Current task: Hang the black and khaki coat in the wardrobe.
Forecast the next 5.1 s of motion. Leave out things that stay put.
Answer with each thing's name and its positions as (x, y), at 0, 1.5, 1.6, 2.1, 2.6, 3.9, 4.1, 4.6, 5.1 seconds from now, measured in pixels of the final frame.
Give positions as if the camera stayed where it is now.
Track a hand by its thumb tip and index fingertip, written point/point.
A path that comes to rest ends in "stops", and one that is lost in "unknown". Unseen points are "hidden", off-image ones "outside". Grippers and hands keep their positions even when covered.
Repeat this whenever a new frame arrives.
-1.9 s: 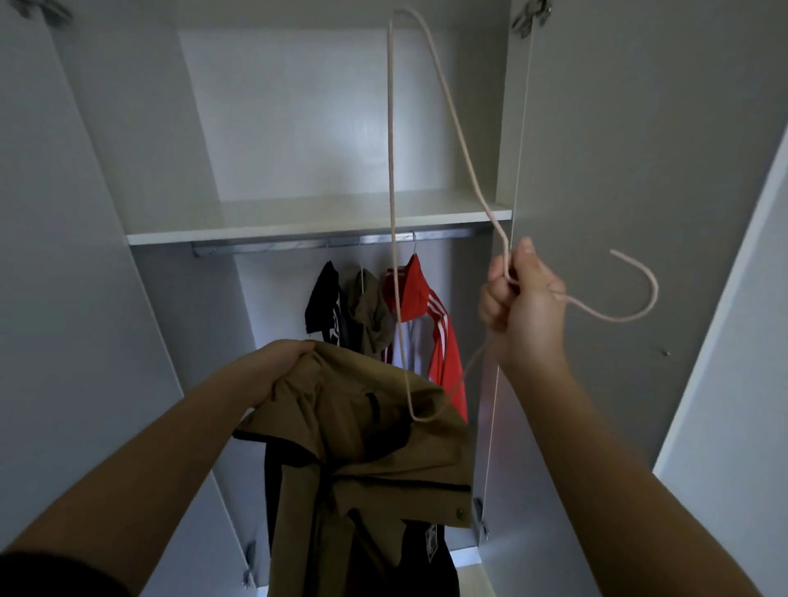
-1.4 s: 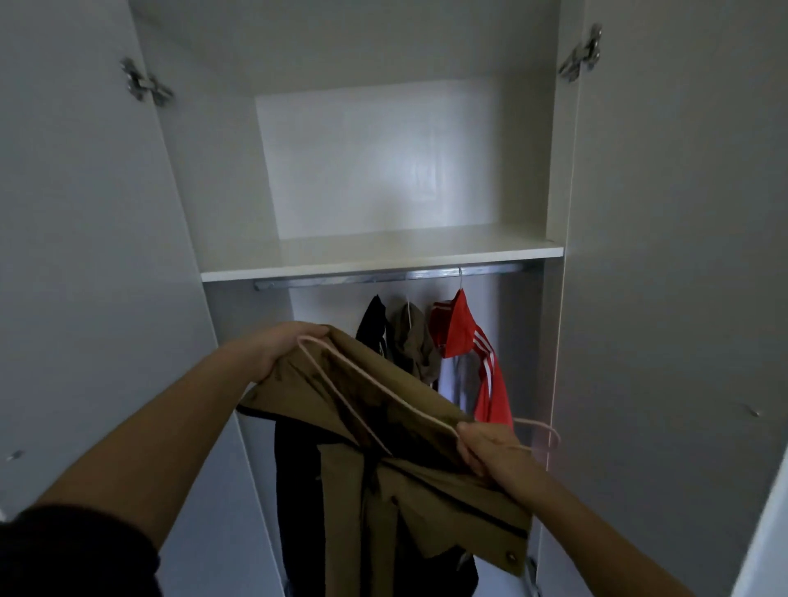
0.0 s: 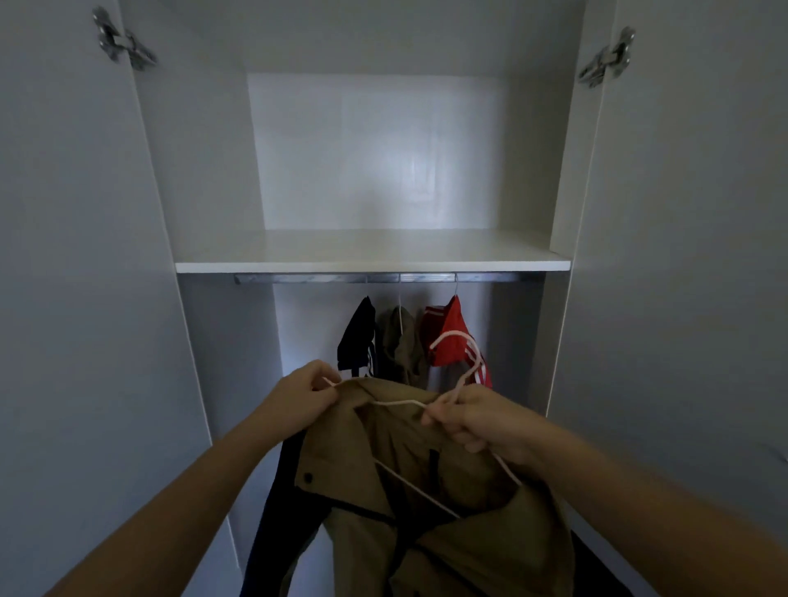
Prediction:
black and khaki coat: (412, 517) (339, 364) (339, 366) (336, 382) (343, 386) (332, 383) (329, 380) (329, 375) (313, 373)
pale pink wire hanger: (431, 416) (317, 308) stops
left hand: (339, 384)/(347, 380) (302, 316)/(305, 313) (301, 319)/(304, 317) (294, 332)/(293, 337) (313, 392)/(316, 391) (323, 396)/(314, 390) (314, 390)/(311, 397) (323, 362)/(318, 354) (307, 331)/(309, 329)
right hand: (430, 408)/(422, 424) (318, 304)/(314, 311) (318, 307)/(315, 315) (319, 368)/(318, 363) (331, 373)/(326, 375) (313, 336)/(318, 339) (311, 321)/(317, 324) (308, 317)/(315, 320) (332, 331)/(325, 340)

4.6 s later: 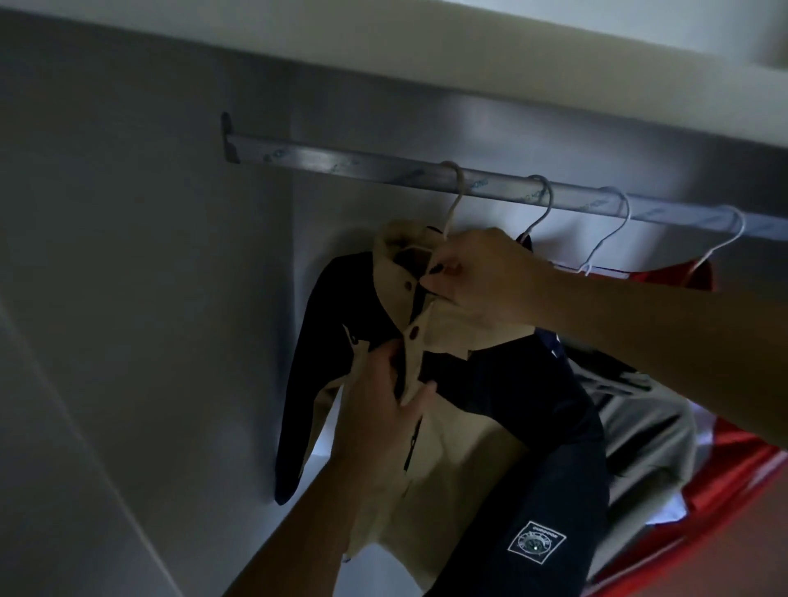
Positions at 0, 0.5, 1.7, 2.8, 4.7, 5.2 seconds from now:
black and khaki coat: (462, 425) (416, 411) (417, 389) (364, 426) (412, 421) (412, 421)
left hand: (431, 376)/(417, 353) (397, 301)/(402, 297) (415, 271)/(412, 290) (358, 342)/(344, 354) (565, 466)/(587, 398) (567, 426)/(584, 394)
right hand: (420, 277)/(433, 285) (467, 315)/(447, 332) (456, 216)/(451, 238) (507, 329)/(507, 310) (782, 374)/outside (664, 460)/(628, 416)

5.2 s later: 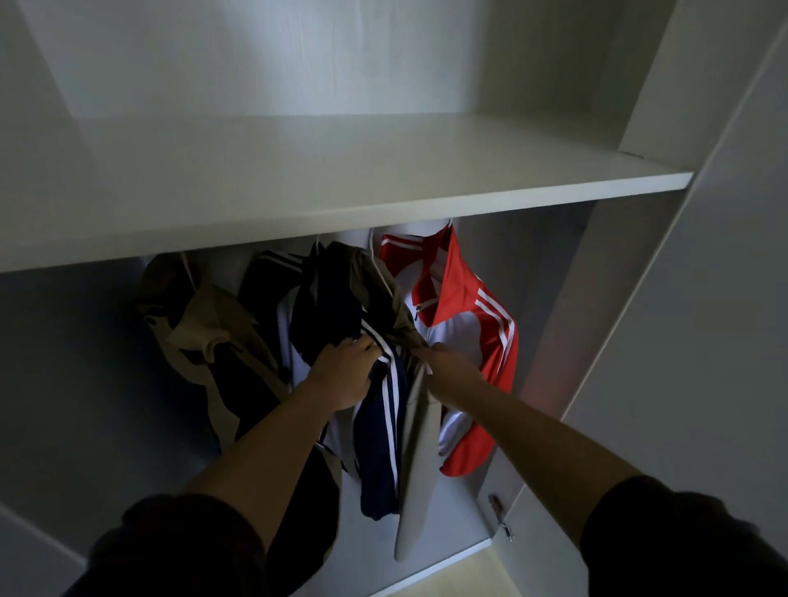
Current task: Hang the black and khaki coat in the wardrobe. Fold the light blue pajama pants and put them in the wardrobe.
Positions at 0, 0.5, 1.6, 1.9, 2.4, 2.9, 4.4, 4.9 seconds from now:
left hand: (368, 370)/(380, 344) outside/(665, 593) unknown
right hand: (432, 370)/(412, 349) outside unknown

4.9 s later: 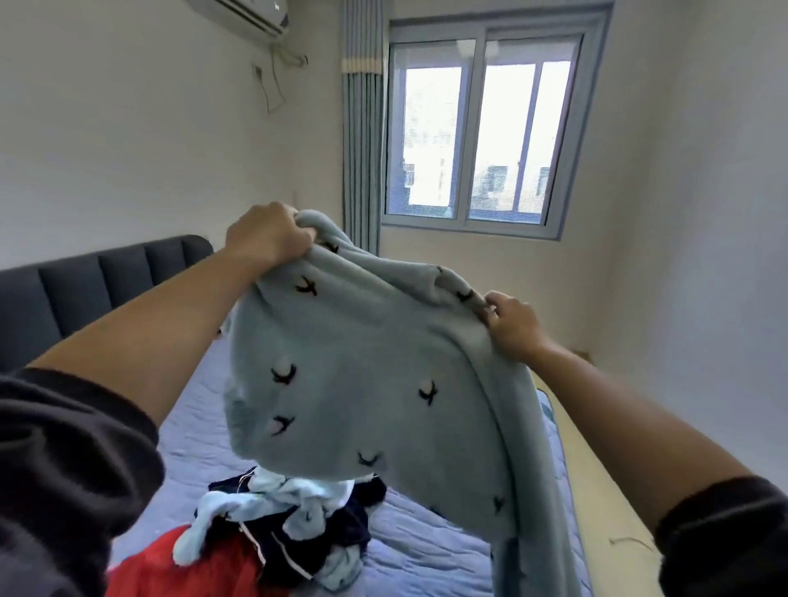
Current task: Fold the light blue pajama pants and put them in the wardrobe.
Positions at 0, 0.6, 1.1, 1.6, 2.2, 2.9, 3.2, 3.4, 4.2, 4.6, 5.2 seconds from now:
light blue pajama pants: (400, 388) (401, 361) (408, 440) (428, 491) (426, 493) (391, 494) (396, 509) (403, 517) (425, 497) (427, 503) (439, 412)
left hand: (308, 227)/(304, 227) (400, 242)/(395, 227) (399, 406)/(387, 369) (426, 398)/(430, 389) (307, 441)/(300, 436) (320, 351)/(317, 360) (332, 338)/(327, 340) (325, 352)/(339, 344) (349, 360)/(354, 353) (337, 356)/(341, 358) (334, 268)/(336, 266)
right hand: (481, 307)/(481, 313) (514, 306)/(521, 273) (451, 314)/(439, 308) (464, 404)/(447, 361) (519, 384)/(520, 378) (511, 467)/(547, 465) (547, 484)/(542, 492) (586, 483)/(563, 497) (640, 441)/(632, 456) (571, 421)/(597, 433) (599, 283)/(607, 276)

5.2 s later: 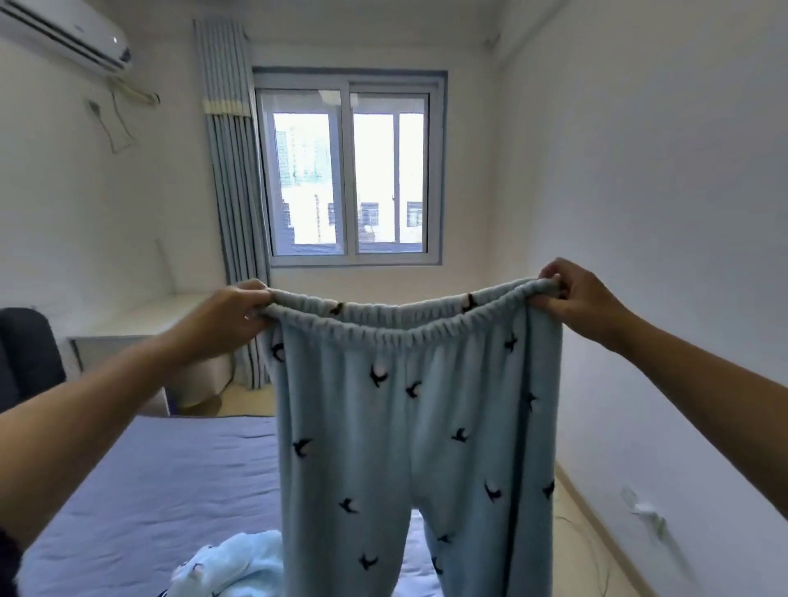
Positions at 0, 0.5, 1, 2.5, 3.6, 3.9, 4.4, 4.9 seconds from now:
light blue pajama pants: (416, 449) (414, 280) (423, 255) (454, 323) (423, 310) (399, 333) (384, 361) (405, 357)
left hand: (270, 321)/(273, 318) (248, 120)/(255, 113) (253, 108)/(259, 84) (431, 302)/(461, 284) (368, 236)/(356, 234) (338, 265)/(343, 255) (328, 352)/(341, 344) (318, 295)/(312, 290)
right hand: (528, 297)/(536, 291) (566, 110)/(565, 112) (594, 78)/(580, 77) (459, 212)/(452, 209) (476, 244)/(473, 220) (470, 282)/(461, 279) (454, 306)/(438, 299) (480, 310)/(483, 307)

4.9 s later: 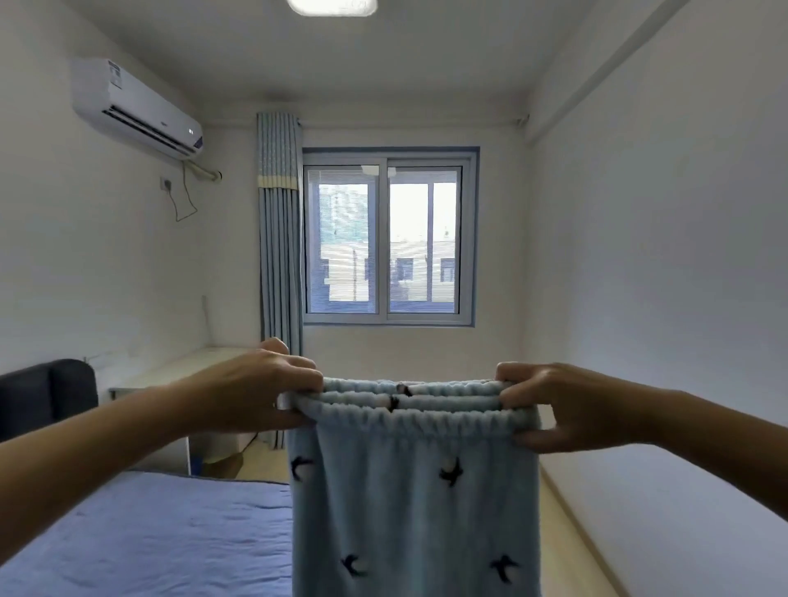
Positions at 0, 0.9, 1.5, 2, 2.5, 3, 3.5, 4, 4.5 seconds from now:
light blue pajama pants: (416, 499) (349, 471) (398, 426) (425, 413) (431, 373) (435, 347) (465, 353) outside outside
left hand: (323, 416)/(318, 406) (245, 348)/(257, 339) (282, 251)/(278, 256) (332, 208)/(326, 191) (347, 194)/(344, 204) (388, 234)/(389, 230) (416, 265)/(415, 252) outside outside
right hand: (507, 440)/(511, 437) (459, 446)/(459, 449) (474, 265)/(496, 277) (514, 203)/(530, 204) (544, 204)/(501, 190) (479, 244)/(478, 232) (514, 276)/(509, 256) outside outside

